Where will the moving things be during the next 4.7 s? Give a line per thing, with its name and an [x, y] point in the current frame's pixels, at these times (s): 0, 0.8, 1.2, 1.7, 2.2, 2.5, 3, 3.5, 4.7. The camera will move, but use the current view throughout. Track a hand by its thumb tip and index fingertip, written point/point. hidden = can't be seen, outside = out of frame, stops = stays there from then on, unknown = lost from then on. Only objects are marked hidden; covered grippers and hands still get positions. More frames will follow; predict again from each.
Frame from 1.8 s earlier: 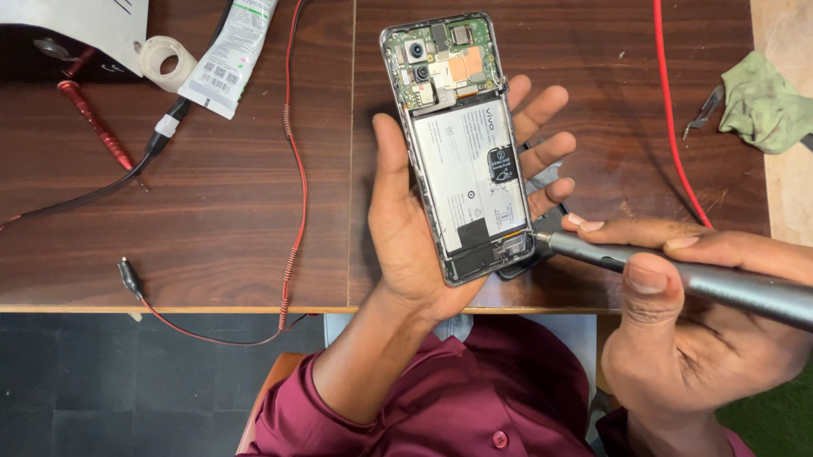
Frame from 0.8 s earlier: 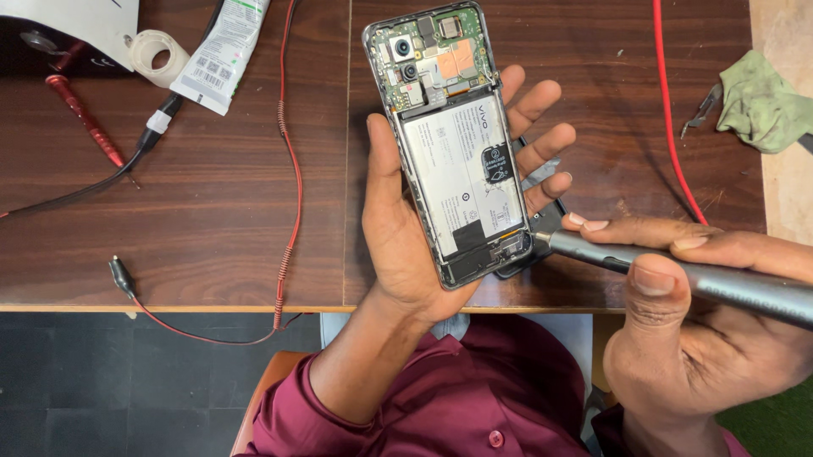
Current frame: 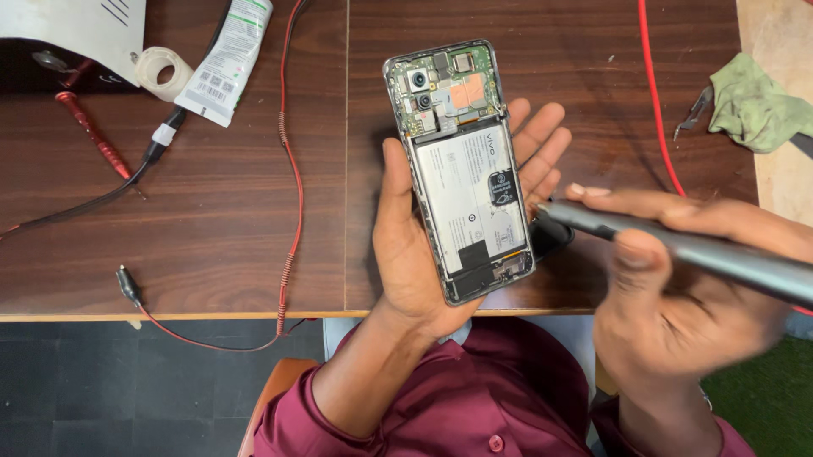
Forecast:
opened Vivo smartphone: [459, 171] [448, 163] [449, 164] [438, 162] stops
silver electric screwdriver: [696, 251] [690, 322] [689, 319] [681, 315] [676, 299] [677, 296] [678, 294] [689, 283] [684, 278]
left hand: [375, 133]/[520, 96] [367, 138]/[507, 93] [367, 139]/[507, 93] [361, 144]/[495, 100] [355, 147]/[480, 119] [359, 145]/[482, 121] [359, 145]/[484, 120] [354, 149]/[482, 115] [354, 150]/[481, 112]
right hand: [628, 235]/[678, 223] [632, 300]/[684, 290] [633, 302]/[680, 289] [611, 278]/[655, 277] [607, 272]/[646, 268] [612, 268]/[653, 266] [618, 264]/[654, 264] [642, 263]/[669, 262] [658, 262]/[674, 261]

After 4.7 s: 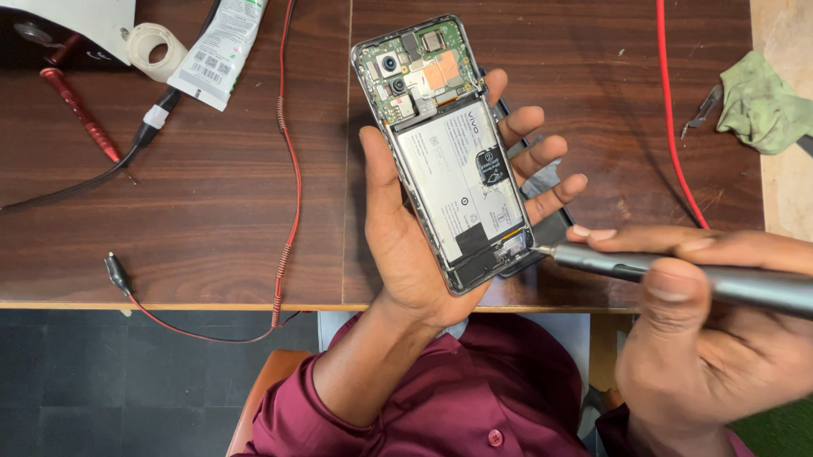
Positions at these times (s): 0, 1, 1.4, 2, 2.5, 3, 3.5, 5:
opened Vivo smartphone: [442, 155] [432, 155] [422, 154] [428, 155] [432, 154] [431, 149] [439, 109] [448, 124]
silver electric screwdriver: [699, 281] [526, 262] [570, 216] [716, 272] [685, 276] [679, 293] [726, 237] [534, 234]
left hand: [357, 140]/[490, 103] [345, 140]/[477, 101] [334, 142]/[464, 98] [338, 143]/[468, 102] [345, 143]/[476, 102] [350, 142]/[477, 98] [354, 86]/[491, 37] [360, 96]/[501, 48]
right hand: [674, 264]/[688, 262] [543, 263]/[537, 234] [562, 239]/[571, 223] [761, 252]/[735, 193] [622, 261]/[672, 244] [616, 266]/[650, 251] [648, 222]/[689, 204] [540, 249]/[535, 219]

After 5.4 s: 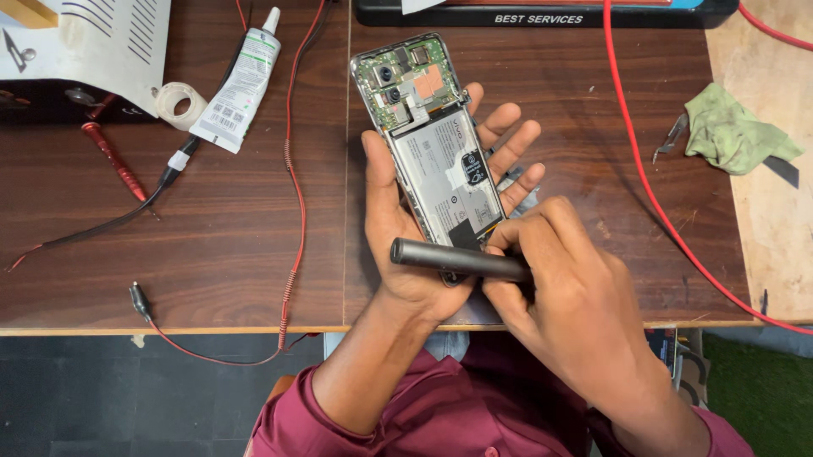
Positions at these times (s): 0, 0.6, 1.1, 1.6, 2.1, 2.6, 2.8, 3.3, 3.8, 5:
silver electric screwdriver: [467, 261] [529, 223] [688, 237] [657, 246] [658, 271] [654, 273] [648, 273] [650, 261] [657, 262] [659, 263]
right hand: [493, 270]/[501, 247] [536, 248]/[538, 228] [675, 223]/[678, 201] [602, 239]/[643, 230] [599, 255]/[642, 245] [585, 257]/[623, 238] [571, 255]/[611, 239] [583, 251]/[625, 241] [603, 254]/[637, 244] [604, 255]/[637, 242]

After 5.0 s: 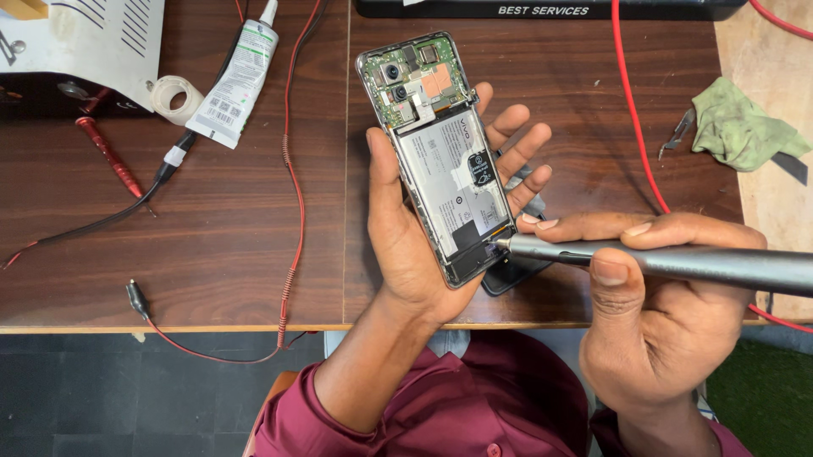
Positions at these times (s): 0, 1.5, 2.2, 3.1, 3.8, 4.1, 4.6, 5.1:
opened Vivo smartphone: [436, 160] [447, 162] [445, 162] [446, 162] [445, 162] [445, 164] [456, 180] [456, 181]
silver electric screwdriver: [667, 263] [655, 305] [647, 318] [652, 312] [659, 313] [692, 256] [692, 255] [664, 326]
left hand: [361, 136]/[484, 95] [374, 132]/[499, 101] [372, 133]/[495, 102] [373, 133]/[498, 101] [370, 134]/[496, 101] [371, 132]/[496, 101] [379, 137]/[501, 104] [382, 141]/[503, 109]
right hand: [610, 255]/[644, 241] [600, 302]/[645, 272] [573, 302]/[625, 281] [594, 298]/[638, 281] [605, 302]/[647, 284] [671, 250]/[697, 240] [645, 235]/[691, 231] [609, 320]/[651, 292]

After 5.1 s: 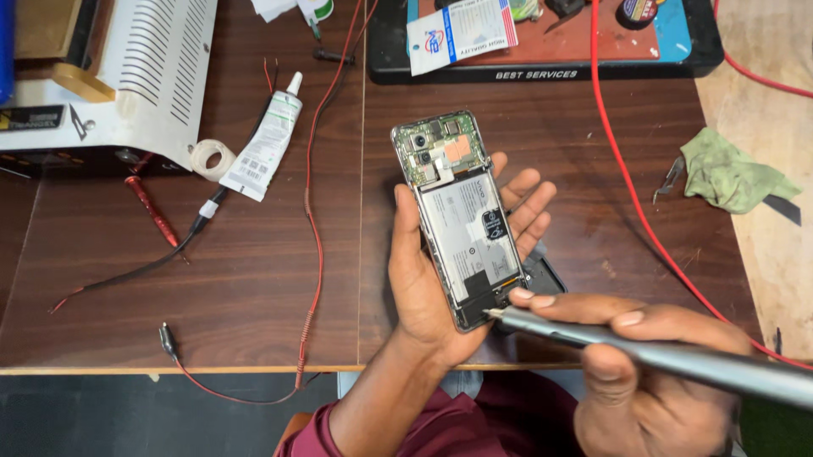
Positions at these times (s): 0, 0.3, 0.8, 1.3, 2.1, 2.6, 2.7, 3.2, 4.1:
opened Vivo smartphone: [460, 221] [460, 218] [459, 216] [460, 216] [460, 215] [460, 215] [459, 215] [464, 235] [415, 229]
silver electric screwdriver: [654, 354] [632, 372] [631, 387] [636, 392] [646, 393] [655, 392] [666, 363] [678, 275] [606, 216]
left hand: [392, 187]/[500, 156] [390, 187]/[503, 155] [390, 188]/[504, 153] [391, 187]/[503, 151] [392, 187]/[504, 151] [393, 188]/[502, 150] [392, 189]/[501, 151] [393, 203]/[506, 170] [333, 210]/[438, 162]
right hand: [602, 348]/[642, 323] [561, 364]/[605, 330] [546, 370]/[598, 337] [558, 376]/[606, 342] [568, 372]/[621, 345] [602, 381]/[638, 351] [637, 360]/[667, 334] [603, 259]/[643, 250] [592, 229]/[624, 212]

